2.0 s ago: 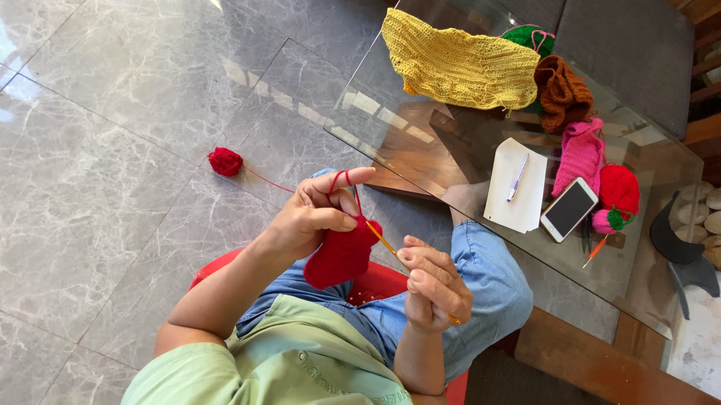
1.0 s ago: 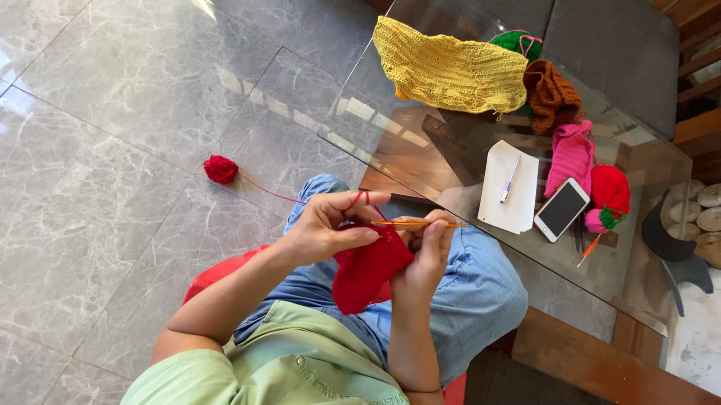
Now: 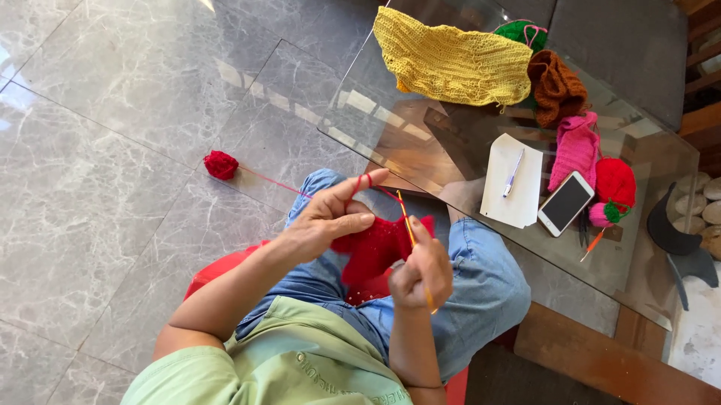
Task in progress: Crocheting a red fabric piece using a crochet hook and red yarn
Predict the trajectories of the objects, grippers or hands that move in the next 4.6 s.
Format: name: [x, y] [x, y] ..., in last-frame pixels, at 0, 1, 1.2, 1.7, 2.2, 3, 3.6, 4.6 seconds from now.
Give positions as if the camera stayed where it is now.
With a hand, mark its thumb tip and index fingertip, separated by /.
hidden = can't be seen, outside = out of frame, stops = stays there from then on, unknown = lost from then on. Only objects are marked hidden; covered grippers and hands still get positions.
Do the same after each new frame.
red crocheted piece: [377, 252] [367, 255] [366, 246] [360, 257] [357, 264] [373, 270] [405, 289] [355, 270]
orange crochet hook: [416, 250] [442, 245] [421, 263] [424, 252] [429, 239] [412, 234] [444, 253] [401, 255]
left hand: [370, 220]/[380, 172] [373, 226]/[378, 178] [373, 219]/[373, 171] [371, 222]/[371, 168] [373, 231]/[378, 178] [362, 227]/[379, 196] [361, 227]/[342, 229] [381, 241]/[338, 147]
right hand: [419, 252]/[406, 249] [462, 250]/[452, 246] [425, 265]/[421, 259] [435, 255]/[425, 253] [450, 246]/[442, 242] [420, 230]/[416, 229] [461, 245]/[452, 246] [389, 249]/[392, 245]

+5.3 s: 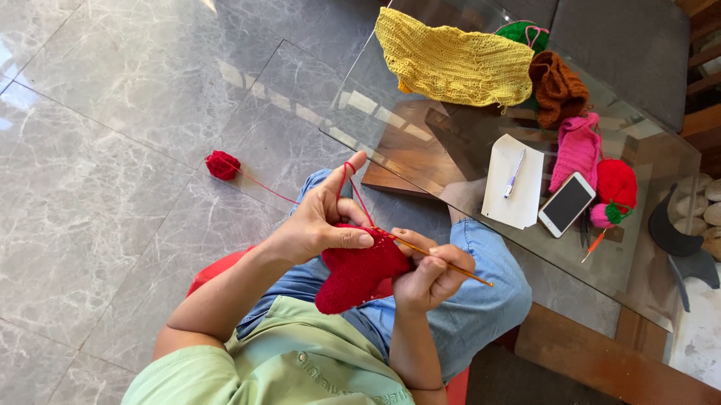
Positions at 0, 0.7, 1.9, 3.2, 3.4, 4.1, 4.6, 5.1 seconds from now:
red crocheted piece: [359, 268] [360, 270] [356, 263] [369, 262] [378, 246] [371, 261] [375, 245] [365, 252]
orange crochet hook: [437, 259] [444, 260] [408, 244] [419, 241] [410, 248] [435, 236] [415, 269] [434, 257]
left hand: [371, 249]/[358, 155] [370, 236]/[374, 166] [375, 241]/[351, 150] [378, 252]/[376, 165] [377, 235]/[384, 175] [376, 228]/[386, 186] [376, 218]/[380, 187] [374, 224]/[377, 183]
right hand: [442, 256]/[438, 256] [446, 260]/[444, 259] [411, 246]/[408, 242] [419, 240]/[413, 234] [413, 248]/[408, 244] [459, 242]/[444, 238] [408, 266]/[409, 253] [440, 260]/[429, 251]

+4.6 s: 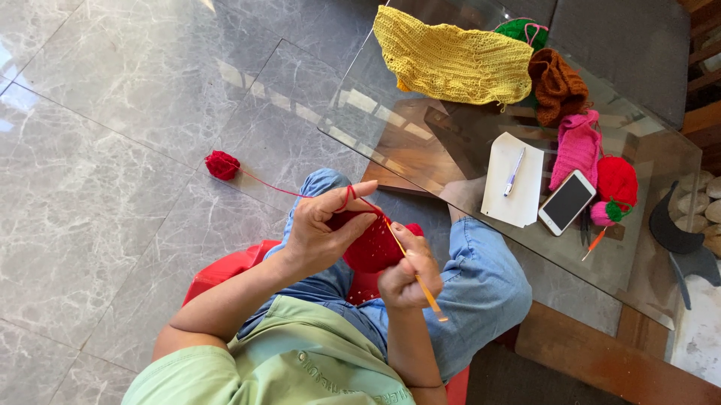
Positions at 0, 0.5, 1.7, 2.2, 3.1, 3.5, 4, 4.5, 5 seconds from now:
red crocheted piece: [373, 244] [364, 252] [388, 258] [386, 274] [364, 253] [353, 256] [351, 267] [373, 266] [352, 280]
orange crochet hook: [413, 268] [432, 255] [432, 226] [425, 243] [395, 233] [433, 252] [431, 236] [429, 236] [404, 245]
left hand: [374, 217]/[377, 186] [373, 223]/[375, 182] [343, 195]/[324, 233] [366, 218]/[340, 225] [381, 235]/[369, 168] [377, 225]/[376, 174] [371, 235]/[382, 194] [374, 227]/[370, 215] [383, 267]/[373, 164]
right hand: [406, 264]/[407, 252] [438, 258]/[427, 250] [453, 222]/[439, 224] [445, 236]/[431, 238] [404, 240]/[402, 236] [443, 258]/[437, 250] [449, 240]/[440, 236] [454, 232]/[440, 232] [427, 250]/[417, 243]

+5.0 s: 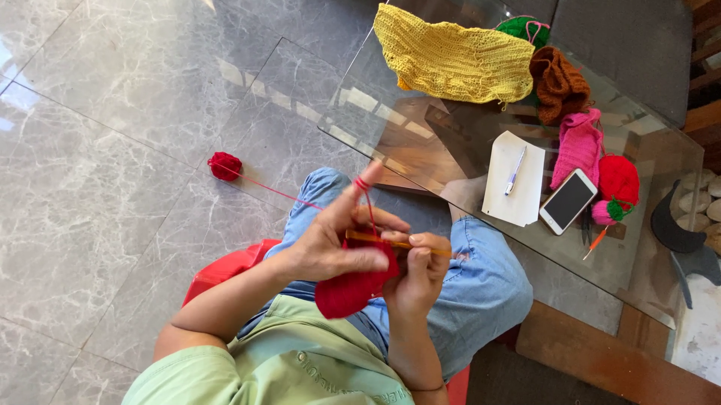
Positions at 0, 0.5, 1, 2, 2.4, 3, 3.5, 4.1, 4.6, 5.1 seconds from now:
red crocheted piece: [353, 280] [361, 254] [344, 248] [369, 263] [362, 260] [369, 268] [360, 266] [354, 243] [355, 249] [354, 270]
orange crochet hook: [406, 245] [390, 234] [425, 251] [418, 229] [414, 251] [415, 222] [435, 231] [387, 254] [413, 265] [396, 230]
left hand: [385, 268]/[374, 164] [383, 236]/[364, 160] [374, 228]/[372, 170] [375, 241]/[387, 194] [364, 219]/[387, 189] [385, 247]/[394, 199] [373, 236]/[387, 200] [372, 219]/[371, 176] [367, 222]/[370, 194] [382, 238]/[384, 210]
right hand: [428, 250]/[418, 243] [383, 236]/[385, 232] [428, 256]/[425, 246] [434, 232]/[424, 228] [418, 242]/[403, 235] [438, 219]/[424, 215] [455, 231]/[443, 230] [376, 248]/[378, 242] [414, 265]/[406, 253] [404, 227]/[396, 230]

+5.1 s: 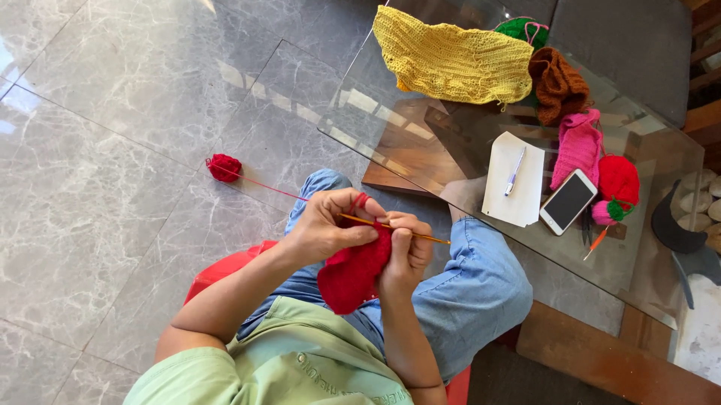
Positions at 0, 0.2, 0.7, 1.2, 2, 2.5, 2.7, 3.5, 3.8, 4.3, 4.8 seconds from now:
red crocheted piece: [354, 270] [363, 263] [372, 266] [371, 278] [354, 268] [352, 270] [352, 271] [358, 271] [349, 263] [333, 263] [326, 273]
orange crochet hook: [395, 230] [407, 231] [407, 238] [406, 243] [403, 254] [424, 249] [438, 263] [400, 240] [392, 235] [432, 262] [422, 247]
left hand: [381, 238]/[383, 210] [374, 245]/[372, 223] [371, 223]/[374, 183] [373, 250]/[358, 150] [376, 255]/[359, 157] [374, 254]/[361, 157] [372, 248]/[365, 157] [379, 238]/[366, 162] [377, 235]/[360, 150] [361, 241]/[374, 175] [360, 252]/[386, 202]
right hand: [403, 226]/[395, 230] [427, 226]/[415, 228] [427, 229]/[416, 232] [428, 234]/[414, 237] [396, 248]/[395, 244] [443, 256]/[430, 249] [453, 269]/[443, 262] [399, 245]/[398, 238] [398, 249]/[395, 239] [439, 269]/[431, 261] [444, 246]/[431, 242]

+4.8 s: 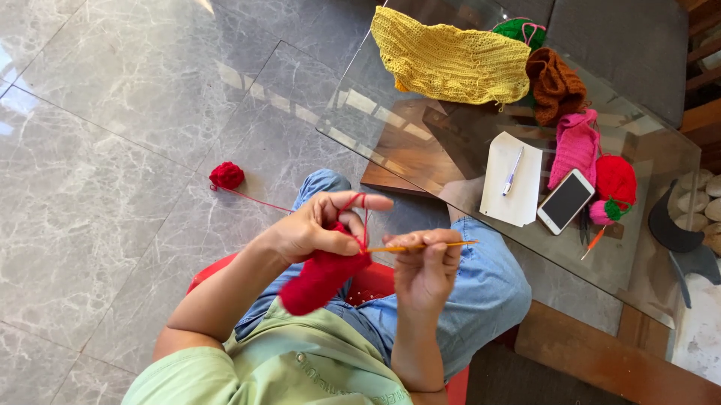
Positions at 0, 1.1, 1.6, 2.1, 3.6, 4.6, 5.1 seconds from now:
red crocheted piece: [324, 272] [361, 262] [360, 249] [355, 252] [350, 280] [350, 250] [351, 278]
orange crochet hook: [420, 246] [422, 240] [400, 275] [412, 268] [398, 249] [425, 259] [414, 233]
left hand: [358, 251]/[384, 201] [367, 238]/[380, 194] [363, 224]/[369, 187] [363, 228]/[367, 197] [379, 259]/[383, 183] [369, 230]/[374, 186] [369, 242]/[368, 213]
right hand: [443, 245]/[430, 241] [449, 246]/[433, 241] [395, 279]/[395, 267] [414, 274]/[408, 260] [422, 256]/[411, 250] [433, 265]/[426, 255] [432, 235]/[413, 231]

